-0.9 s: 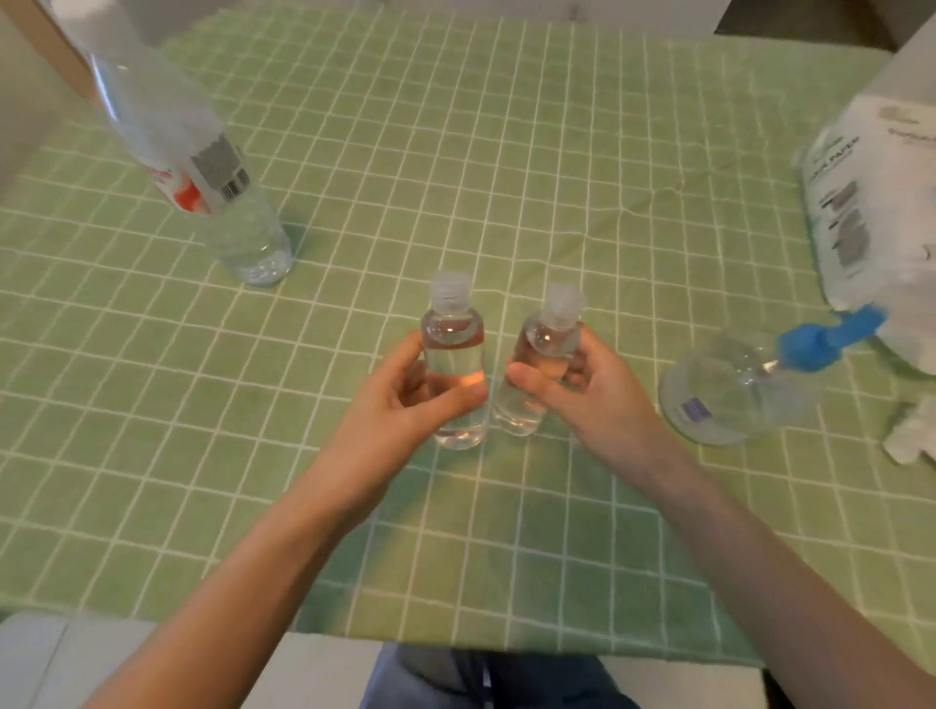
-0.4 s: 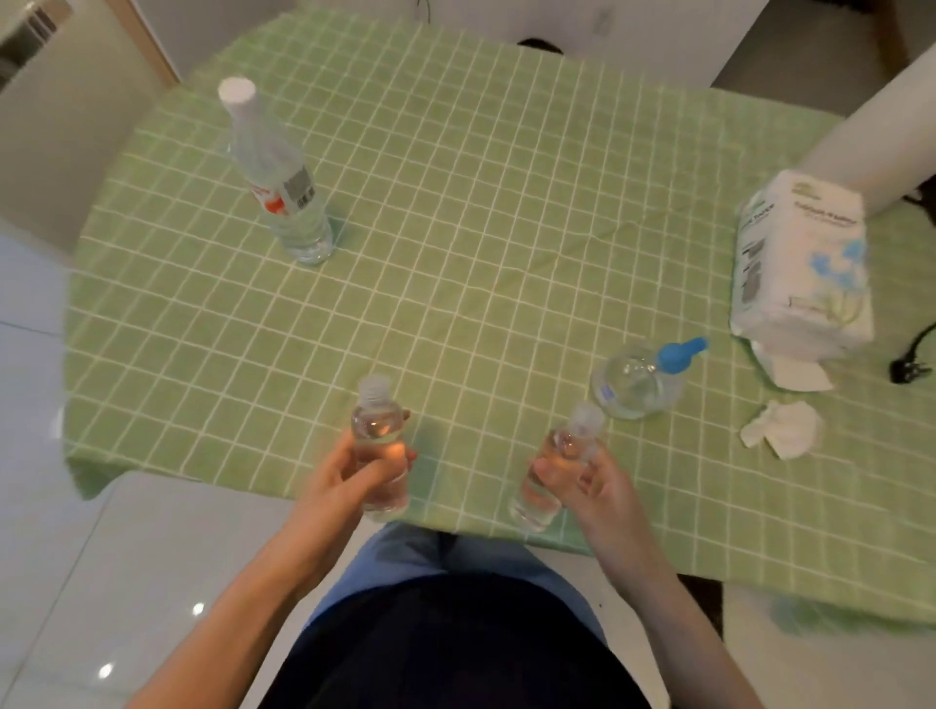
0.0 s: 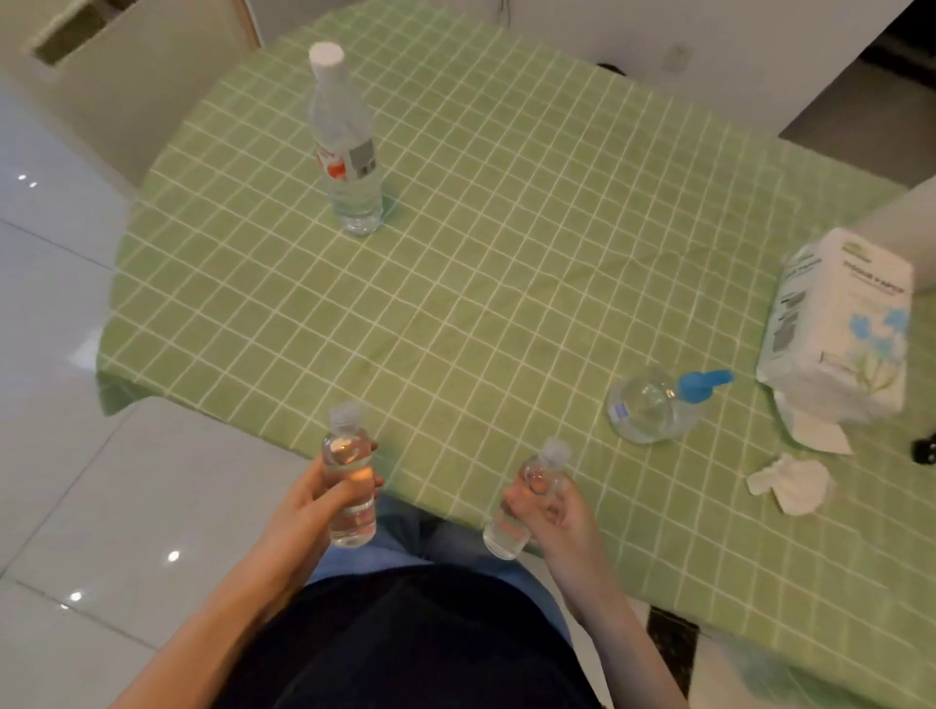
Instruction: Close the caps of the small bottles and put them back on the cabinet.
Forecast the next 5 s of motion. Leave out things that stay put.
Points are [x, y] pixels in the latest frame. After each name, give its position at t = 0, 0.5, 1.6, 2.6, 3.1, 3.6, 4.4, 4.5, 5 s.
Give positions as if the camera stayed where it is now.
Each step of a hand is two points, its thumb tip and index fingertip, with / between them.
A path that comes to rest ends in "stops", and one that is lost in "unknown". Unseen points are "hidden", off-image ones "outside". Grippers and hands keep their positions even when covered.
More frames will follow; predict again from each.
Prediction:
small clear bottle with white cap: [348, 479] [208, 515] outside outside outside outside outside outside outside
small clear bottle with white cap: [528, 501] [398, 458] outside outside outside outside outside outside outside
left hand: [370, 485]/[379, 448] [229, 510]/[232, 468] outside outside outside outside outside outside outside
right hand: [505, 489]/[510, 478] [374, 456]/[379, 441] outside outside outside outside outside outside outside

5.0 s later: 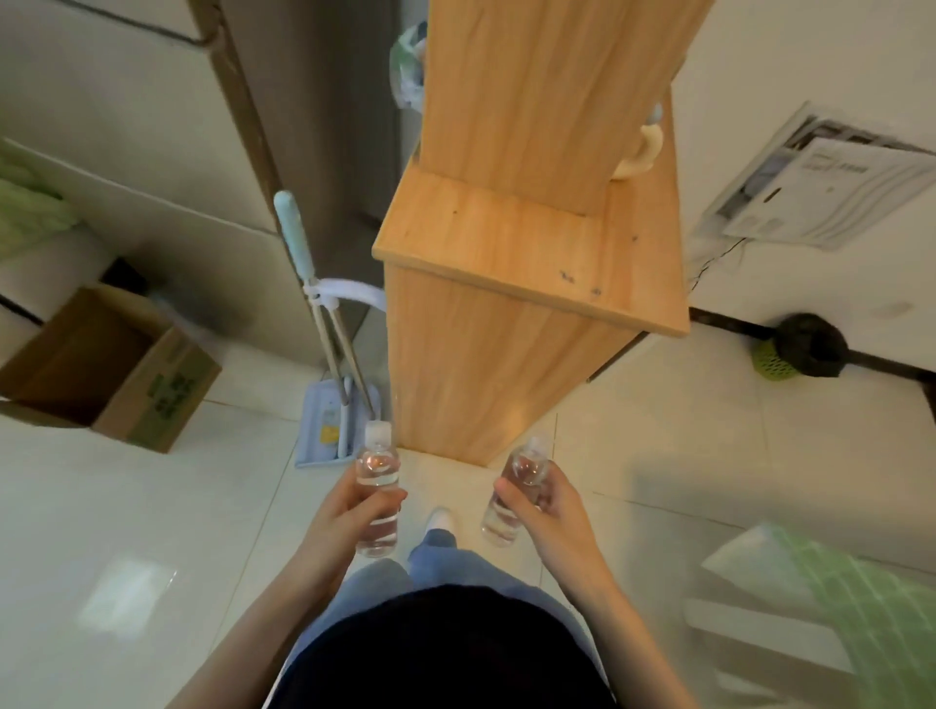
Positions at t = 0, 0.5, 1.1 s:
small clear bottle with white cap: [377, 490] [502, 248] [511, 192]
small clear bottle with white cap: [516, 490] [617, 301] [603, 219]
left hand: [402, 494]/[404, 473] [533, 268]/[520, 228] [535, 216]/[527, 178]
right hand: [494, 483]/[505, 476] [588, 303]/[598, 277] [571, 221]/[590, 204]

